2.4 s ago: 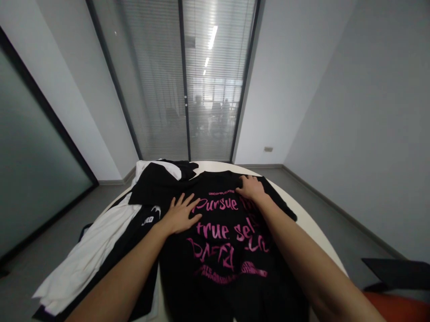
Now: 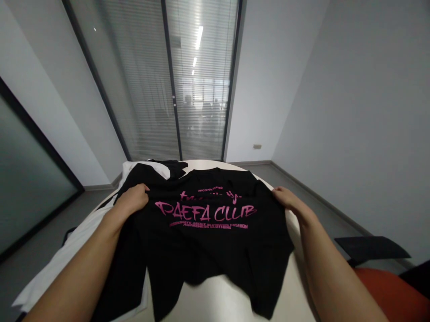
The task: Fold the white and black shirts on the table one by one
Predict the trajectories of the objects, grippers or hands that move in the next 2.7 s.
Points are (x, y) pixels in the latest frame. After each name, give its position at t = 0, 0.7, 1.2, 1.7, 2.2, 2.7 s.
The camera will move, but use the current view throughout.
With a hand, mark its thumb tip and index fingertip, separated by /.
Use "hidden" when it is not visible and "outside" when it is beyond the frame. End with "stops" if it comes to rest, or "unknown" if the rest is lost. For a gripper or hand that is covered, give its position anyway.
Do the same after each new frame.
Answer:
black T-shirt with pink lettering: (210, 225) (212, 224) (212, 223) (213, 204) (212, 205) (212, 201)
left hand: (145, 196)/(150, 191) (187, 251)/(189, 235) (174, 238)/(187, 233) (169, 206)/(177, 202) (171, 226)/(185, 214) (167, 201)/(177, 199)
right hand: (272, 193)/(269, 195) (248, 230)/(239, 220) (249, 237)/(237, 226) (255, 192)/(251, 188) (248, 235)/(239, 215) (244, 205)/(246, 204)

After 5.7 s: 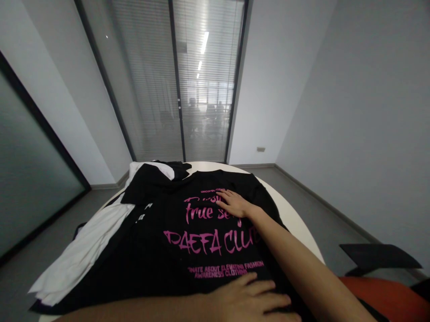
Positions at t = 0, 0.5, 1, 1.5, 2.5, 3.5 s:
black T-shirt with pink lettering: (214, 240) (214, 239) (213, 236) (212, 231) (216, 234) (213, 230)
left hand: outside (185, 184)/(188, 183) (182, 185)/(181, 184) (181, 168)/(180, 157) (205, 204)/(203, 192) (239, 270)/(246, 243)
right hand: (216, 202)/(216, 193) (232, 190)/(236, 179) (230, 181)/(233, 179) (228, 179)/(230, 172) (256, 190)/(254, 185) (251, 192)/(250, 186)

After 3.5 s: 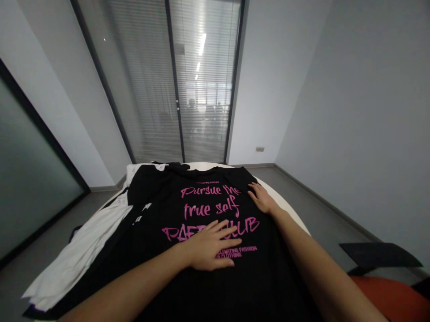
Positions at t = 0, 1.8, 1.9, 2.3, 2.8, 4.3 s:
black T-shirt with pink lettering: (211, 231) (213, 236) (212, 236) (212, 237) (211, 234) (209, 242)
left hand: (235, 271)/(243, 243) outside outside outside/(267, 302) (249, 299)/(256, 256) (219, 221)/(222, 205)
right hand: (249, 192)/(248, 186) (262, 190)/(265, 189) (260, 187)/(265, 191) (258, 192)/(264, 192) (255, 187)/(259, 184) (227, 190)/(228, 185)

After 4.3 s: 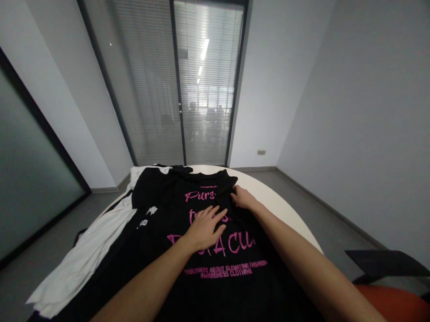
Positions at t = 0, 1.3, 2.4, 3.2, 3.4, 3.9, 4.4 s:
left hand: (224, 226)/(227, 210) (227, 230)/(231, 215) (223, 226)/(226, 207) (221, 216)/(223, 208) (222, 220)/(221, 207) (219, 219)/(220, 206) (223, 226)/(223, 210)
right hand: (231, 194)/(231, 189) (216, 189)/(221, 183) (244, 243)/(256, 234) (232, 276)/(238, 263) (247, 300)/(244, 273) outside (241, 205)/(250, 216)

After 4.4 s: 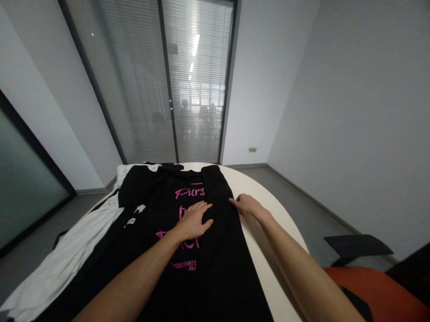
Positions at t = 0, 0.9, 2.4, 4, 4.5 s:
black T-shirt with pink lettering: (196, 245) (191, 243) (199, 229) (205, 231) (205, 232)
left hand: (211, 220)/(212, 205) (212, 220)/(214, 205) (260, 301)/(272, 291) outside (158, 178)/(151, 170)
right hand: (230, 199)/(238, 209) (222, 180)/(228, 180) (231, 188)/(235, 194) (212, 192)/(215, 184) (211, 194)/(213, 185)

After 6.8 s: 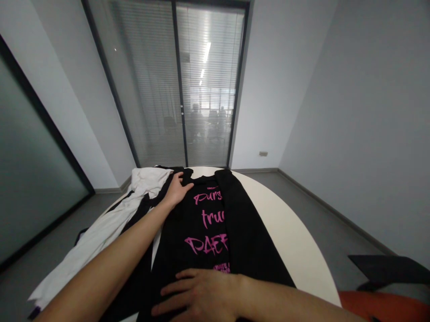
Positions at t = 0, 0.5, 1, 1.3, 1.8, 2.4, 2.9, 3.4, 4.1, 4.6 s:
black T-shirt with pink lettering: (216, 241) (215, 241) (215, 242) (217, 243) (212, 239) (209, 235) stops
left hand: (192, 184)/(183, 173) (181, 197)/(182, 193) (178, 197)/(179, 190) (179, 195)/(182, 188) stops
right hand: outside (197, 253)/(191, 249) (244, 194)/(249, 199) (246, 197)/(251, 195) (215, 184)/(211, 181) (200, 181)/(199, 173) (204, 182)/(204, 174) (223, 178)/(223, 175) (218, 180)/(219, 176) (215, 179)/(215, 170)

